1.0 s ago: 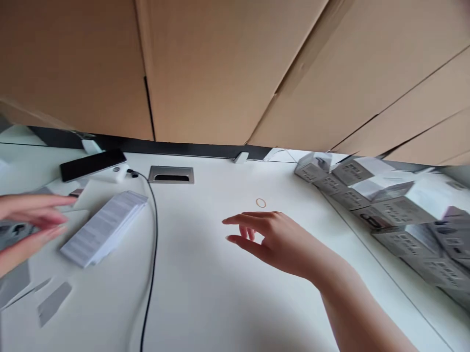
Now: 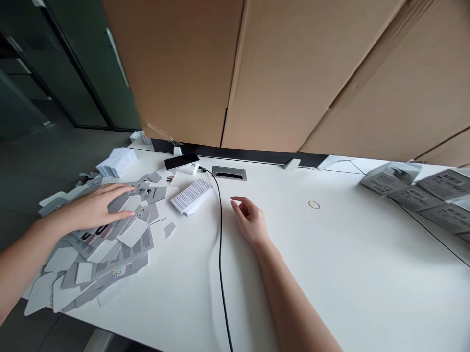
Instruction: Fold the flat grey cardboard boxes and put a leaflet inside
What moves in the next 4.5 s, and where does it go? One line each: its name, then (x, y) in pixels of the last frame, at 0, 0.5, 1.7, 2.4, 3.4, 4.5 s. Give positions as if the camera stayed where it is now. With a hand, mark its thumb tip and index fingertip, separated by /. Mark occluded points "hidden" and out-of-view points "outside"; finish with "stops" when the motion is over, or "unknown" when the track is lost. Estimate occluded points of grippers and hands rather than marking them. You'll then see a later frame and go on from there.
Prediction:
grey cardboard box: (99, 223) (90, 221) (88, 196) (202, 129) (235, 192) (226, 154)
left hand: (138, 205)/(139, 191) (134, 199)/(131, 196) (116, 171)/(96, 149) (236, 174)/(192, 137) unknown
right hand: (230, 200)/(228, 202) (230, 200)/(228, 202) (233, 197)/(229, 197) (220, 183)/(210, 181) (230, 195)/(241, 177) (234, 200)/(239, 161)

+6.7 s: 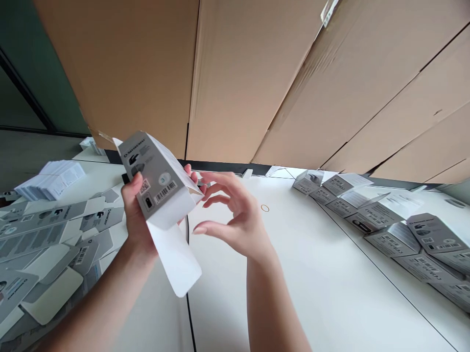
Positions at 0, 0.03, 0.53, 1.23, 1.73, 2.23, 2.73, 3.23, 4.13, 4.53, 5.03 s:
grey cardboard box: (156, 184) (161, 185) (189, 191) (147, 181) (156, 184) (150, 183) (147, 181) (137, 179) (139, 177) (152, 181) (150, 180)
left hand: (152, 166)/(180, 160) (152, 166)/(180, 160) (194, 181)/(205, 177) (127, 166)/(153, 148) (137, 166)/(158, 150) (136, 169)/(160, 151) (132, 169)/(159, 157) (128, 169)/(154, 157) (127, 166)/(150, 154) (139, 174)/(164, 157) (136, 175)/(161, 153)
right hand: (181, 226)/(194, 178) (182, 225)/(197, 178) (215, 193)/(203, 197) (177, 219)/(178, 219) (182, 206)/(181, 208) (171, 226)/(194, 202) (157, 213)/(188, 168) (167, 201)/(186, 185) (193, 207)/(184, 200) (186, 208)/(198, 190) (192, 206)/(194, 203)

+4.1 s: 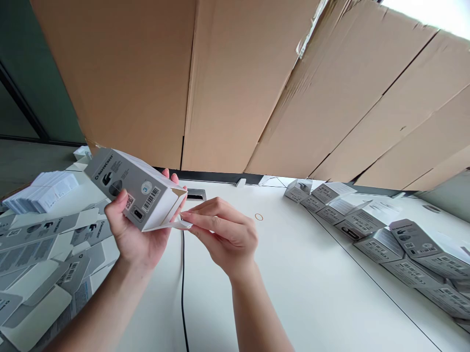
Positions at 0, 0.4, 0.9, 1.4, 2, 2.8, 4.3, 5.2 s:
grey cardboard box: (137, 191) (149, 195) (147, 194) (158, 197) (161, 197) (160, 195) (186, 236) (212, 238)
left hand: (125, 180)/(148, 168) (137, 188)/(161, 171) (134, 189)/(158, 167) (143, 192)/(167, 171) (144, 189)/(175, 170) (146, 186)/(171, 173) (157, 188)/(188, 185) (205, 256)/(226, 245)
right hand: (188, 220)/(179, 214) (181, 220)/(193, 204) (187, 218)/(189, 216) (177, 241)/(206, 216) (185, 236)/(196, 234) (179, 220)/(195, 218) (188, 261)/(195, 212) (198, 273)/(207, 227)

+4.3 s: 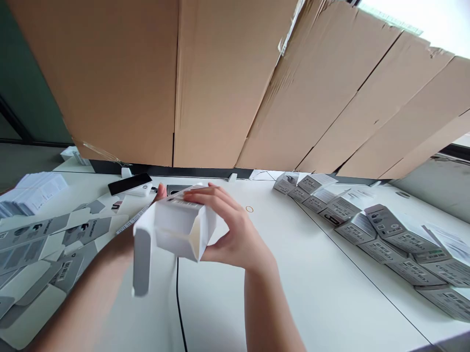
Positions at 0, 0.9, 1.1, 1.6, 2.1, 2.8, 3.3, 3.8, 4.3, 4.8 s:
grey cardboard box: (176, 227) (201, 228) (203, 230) (205, 234) (214, 236) (154, 172) (97, 147) (131, 159) (127, 159) (123, 159)
folded white leaflet: hidden hidden hidden hidden (147, 220) (147, 220) (141, 224) (147, 243) (140, 225) (159, 201)
left hand: (146, 182)/(177, 180) (194, 244)/(213, 232) (192, 243)/(209, 234) (195, 251)/(212, 239) (224, 294)/(231, 209) (99, 159)/(114, 152) (45, 155)/(73, 145) (71, 150)/(94, 147) (68, 151)/(88, 145) (65, 151)/(83, 147)
right hand: (179, 250)/(184, 203) (190, 261)/(197, 218) (190, 263)/(196, 221) (190, 274)/(196, 218) (204, 274)/(202, 212) (248, 181)/(223, 182) (144, 242)/(133, 224) (156, 249)/(144, 234) (150, 240)/(139, 218) (156, 216)/(161, 192)

